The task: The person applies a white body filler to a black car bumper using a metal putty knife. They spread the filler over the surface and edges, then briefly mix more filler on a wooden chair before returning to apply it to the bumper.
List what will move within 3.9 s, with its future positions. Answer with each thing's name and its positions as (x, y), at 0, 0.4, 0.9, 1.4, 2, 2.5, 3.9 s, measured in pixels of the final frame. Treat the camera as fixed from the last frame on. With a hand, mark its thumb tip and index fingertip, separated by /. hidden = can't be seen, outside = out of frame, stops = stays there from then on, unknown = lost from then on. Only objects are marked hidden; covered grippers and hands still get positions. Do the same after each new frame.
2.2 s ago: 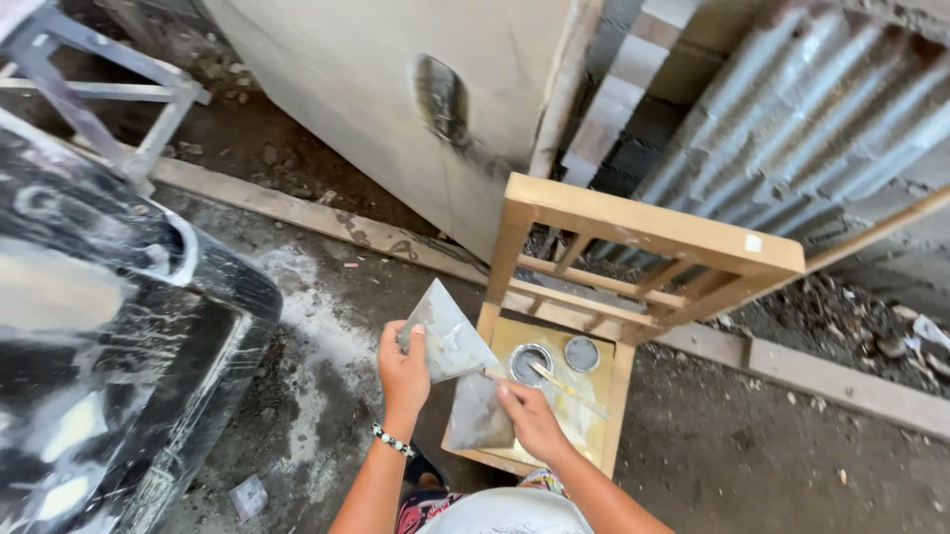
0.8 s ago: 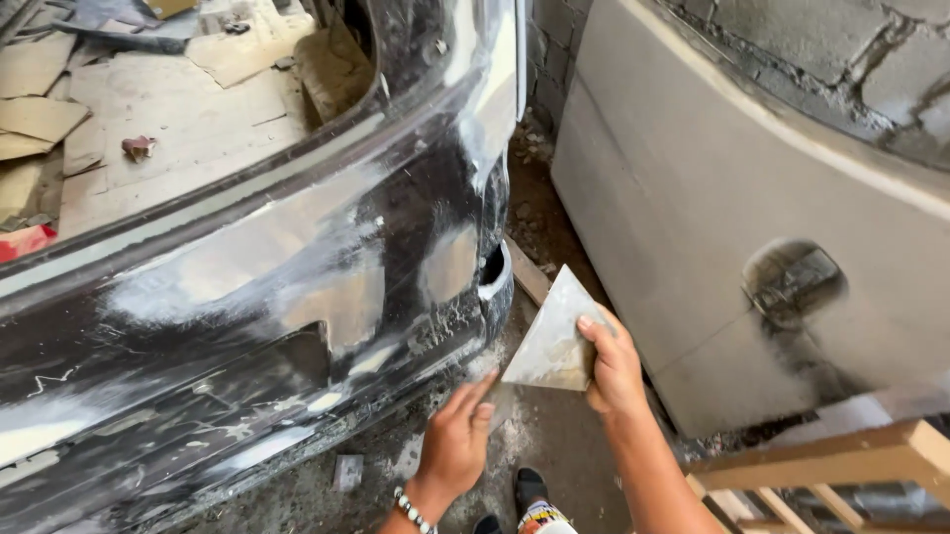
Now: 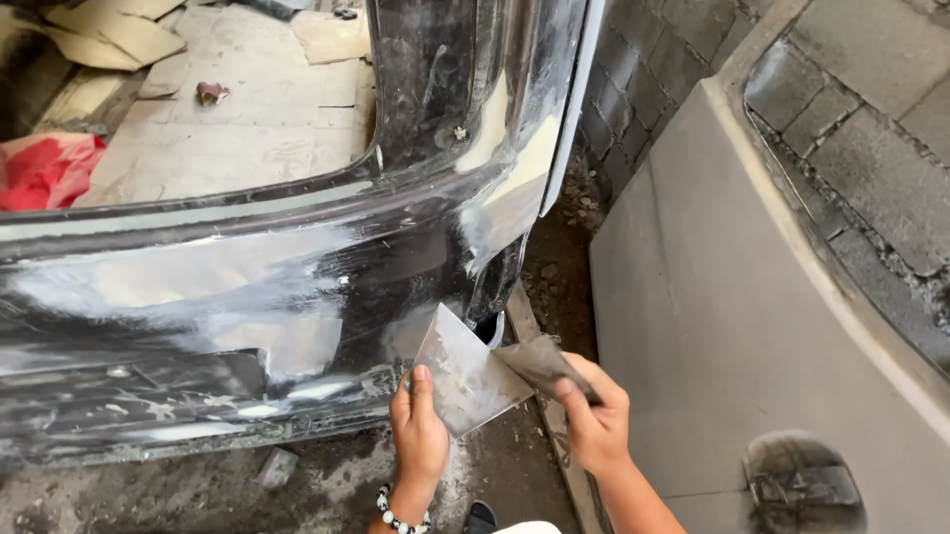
wide metal putty knife: (465, 374) (470, 354) (489, 352) (430, 345) (436, 331) (474, 306) (411, 278)
metal putty knife with dark grip: (543, 366) (550, 377) (517, 378) (488, 334) (518, 357) (508, 288) (553, 192)
left hand: (417, 370)/(449, 372) (417, 351)/(447, 350) (480, 393)/(481, 354) (387, 341)/(415, 360) (405, 349)/(418, 336) (458, 321)/(462, 295) (385, 295)/(361, 256)
right hand: (563, 380)/(558, 355) (551, 391)/(536, 375) (524, 377)/(521, 359) (503, 362)/(498, 328) (542, 361)/(538, 343) (524, 335)/(519, 295) (560, 201)/(568, 171)

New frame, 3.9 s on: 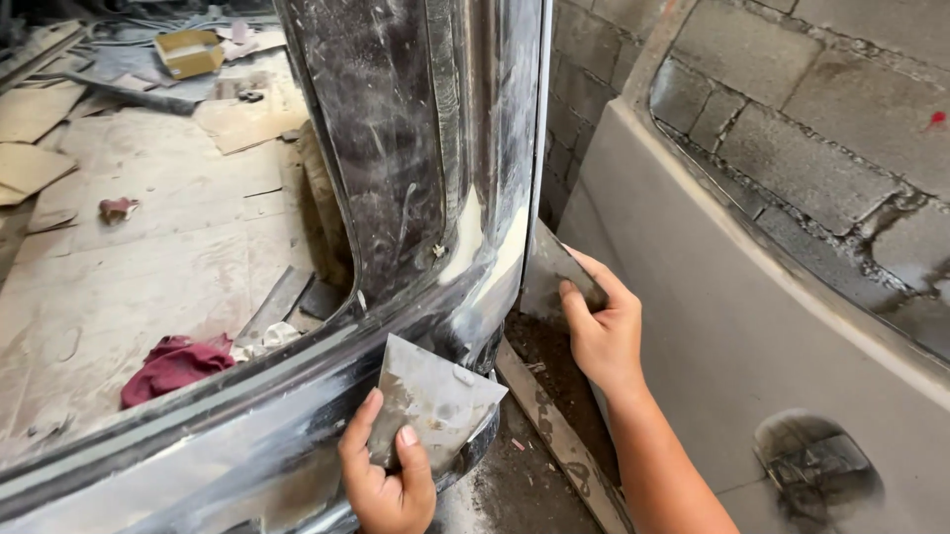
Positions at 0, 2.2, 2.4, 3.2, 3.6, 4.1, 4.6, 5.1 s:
wide metal putty knife: (430, 403) hidden (346, 427) (487, 369) (489, 372) (452, 371) (432, 365) (431, 367)
metal putty knife with dark grip: (555, 276) (442, 343) (472, 357) (552, 386) (528, 377) (580, 303) (564, 270) (555, 267)
right hand: (566, 284)/(565, 252) (445, 370)/(442, 309) (489, 383)/(478, 331) (562, 413)/(550, 368) (544, 420)/(532, 375) (594, 323)/(588, 278) (576, 284)/(572, 243) (569, 282)/(565, 241)

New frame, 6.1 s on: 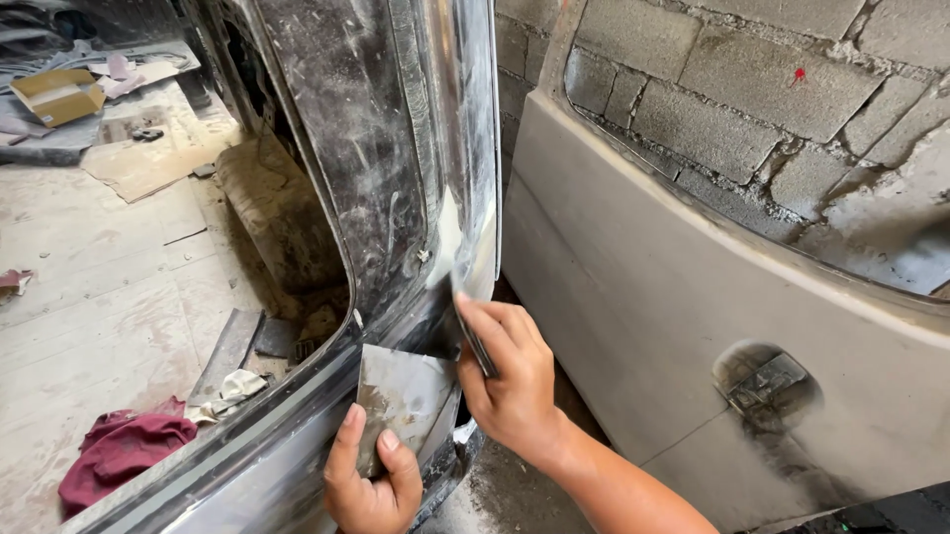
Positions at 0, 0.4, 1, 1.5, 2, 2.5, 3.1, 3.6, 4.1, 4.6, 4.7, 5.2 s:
wide metal putty knife: (401, 399) (405, 396) (426, 375) (421, 373) (410, 387) (407, 386) (418, 383) (421, 386) stops
metal putty knife with dark grip: (472, 329) (532, 250) (526, 232) (518, 232) (494, 264) (517, 255) (517, 241) (509, 261) (529, 262) (519, 247) (518, 249) (501, 292)
left hand: (385, 429)/(348, 411) (386, 429)/(348, 407) (407, 406)/(371, 386) (405, 405)/(368, 381) (390, 420)/(355, 398) (387, 421)/(349, 397) (399, 415)/(361, 391) stops
right hand: (479, 343)/(467, 292) (546, 263)/(539, 222) (539, 248)/(526, 204) (530, 252)/(518, 202) (492, 272)/(486, 223) (532, 275)/(518, 225) (533, 257)/(517, 213) (513, 285)/(500, 234) (544, 281)/(530, 238) (534, 266)/(520, 223) (529, 269)/(514, 224) (505, 314)/(494, 265)

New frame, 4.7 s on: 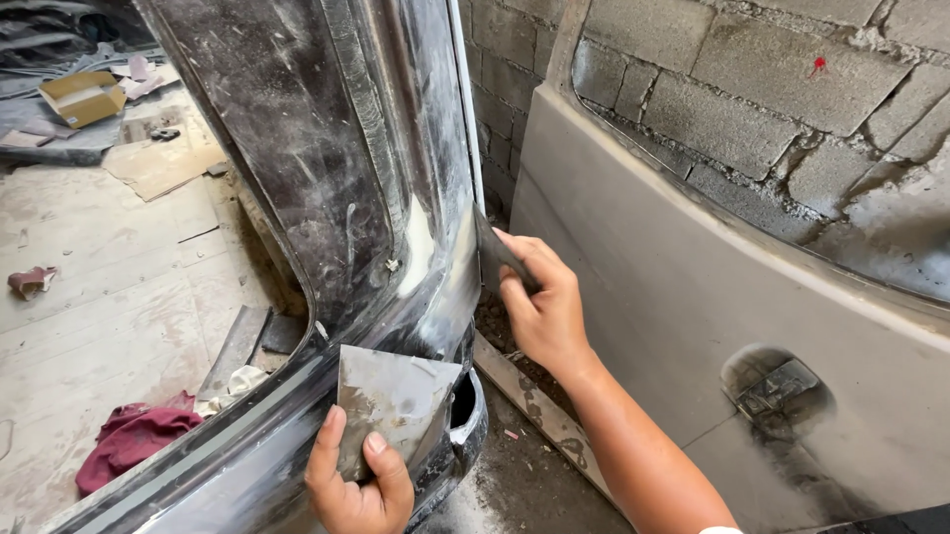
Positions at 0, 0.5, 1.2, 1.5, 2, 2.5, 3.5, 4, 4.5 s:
wide metal putty knife: (390, 402) (394, 404) (392, 402) (393, 403) (392, 415) (377, 423) (394, 422) (382, 432) (392, 419)
metal putty knife with dark grip: (497, 257) (476, 304) (503, 270) (500, 277) (476, 325) (509, 287) (483, 326) (513, 300) (503, 286)
left hand: (371, 434)/(331, 412) (376, 434)/(334, 414) (373, 434)/(332, 411) (375, 435)/(334, 413) (373, 445)/(332, 426) (361, 453)/(315, 435) (373, 450)/(333, 432) (366, 461)/(321, 444) (373, 449)/(333, 430)
right hand: (510, 277)/(493, 231) (481, 326)/(466, 277) (519, 286)/(501, 245) (512, 299)/(495, 255) (479, 346)/(465, 304) (523, 305)/(506, 266) (489, 350)/(473, 306) (528, 312)/(512, 277) (517, 296)/(501, 265)

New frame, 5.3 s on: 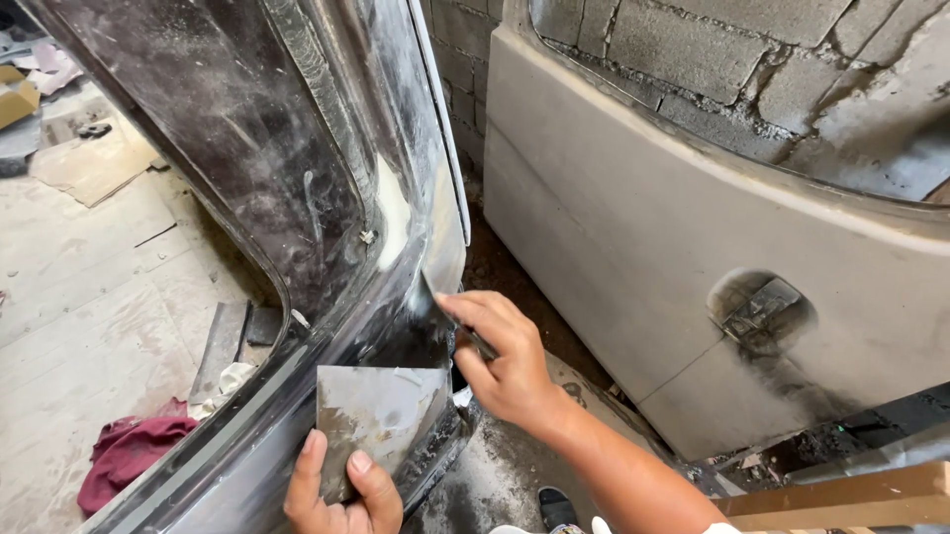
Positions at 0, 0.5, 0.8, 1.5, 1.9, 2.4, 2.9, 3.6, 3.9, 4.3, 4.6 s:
wide metal putty knife: (373, 420) (371, 423) (405, 397) (396, 397) (375, 442) (377, 432) (389, 420) (369, 439) (398, 403) (460, 369) (461, 356)
metal putty knife with dark grip: (453, 314) (502, 277) (496, 265) (485, 275) (466, 330) (500, 282) (491, 269) (460, 361) (532, 354) (540, 372) (532, 381)
left hand: (355, 448)/(310, 437) (352, 457)/(304, 445) (390, 429)/(347, 413) (379, 427)/(339, 410) (347, 480)/(349, 478) (354, 472)/(359, 474) (375, 460)/(377, 478) (357, 469)/(358, 471) (373, 433)/(327, 405) (431, 388)/(400, 355) (433, 378)/(397, 349)
right hand: (468, 341)/(442, 297) (520, 287)/(502, 257) (512, 273)/(494, 245) (494, 291)/(478, 254) (471, 346)/(458, 308) (514, 297)/(501, 264) (502, 284)/(487, 252) (485, 381)/(462, 350) (560, 368)/(553, 337) (553, 386)/(537, 365) (542, 381)/(522, 372)

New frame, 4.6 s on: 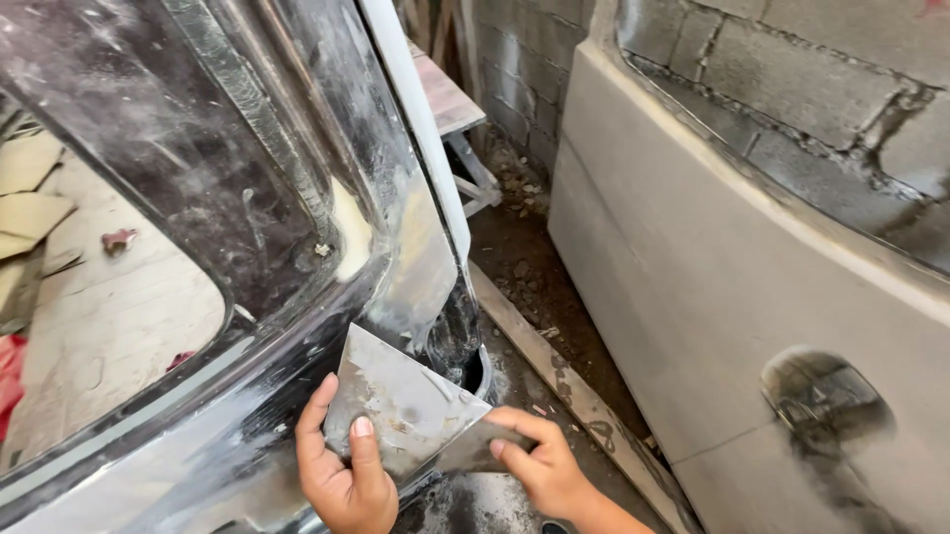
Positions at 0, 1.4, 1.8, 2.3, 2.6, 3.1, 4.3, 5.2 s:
wide metal putty knife: (398, 402) (369, 399) (365, 403) (373, 404) (371, 410) (368, 407) (423, 373) (428, 372)
metal putty knife with dark grip: (482, 444) (461, 300) (459, 318) (441, 338) (443, 329) (447, 318) (525, 377) (555, 361)
left hand: (360, 421)/(329, 382) (334, 425)/(294, 394) (332, 428)/(292, 398) (339, 428)/(300, 399) (338, 433)/(298, 402) (335, 432)/(295, 404) (391, 392)/(361, 359) (397, 389)/(370, 356)
right hand: (494, 446)/(475, 430) (469, 316)/(464, 291) (467, 337)/(456, 313) (448, 356)/(443, 325) (452, 348)/(452, 316) (454, 334)/(455, 300) (533, 388)/(522, 376) (565, 341)/(554, 340)

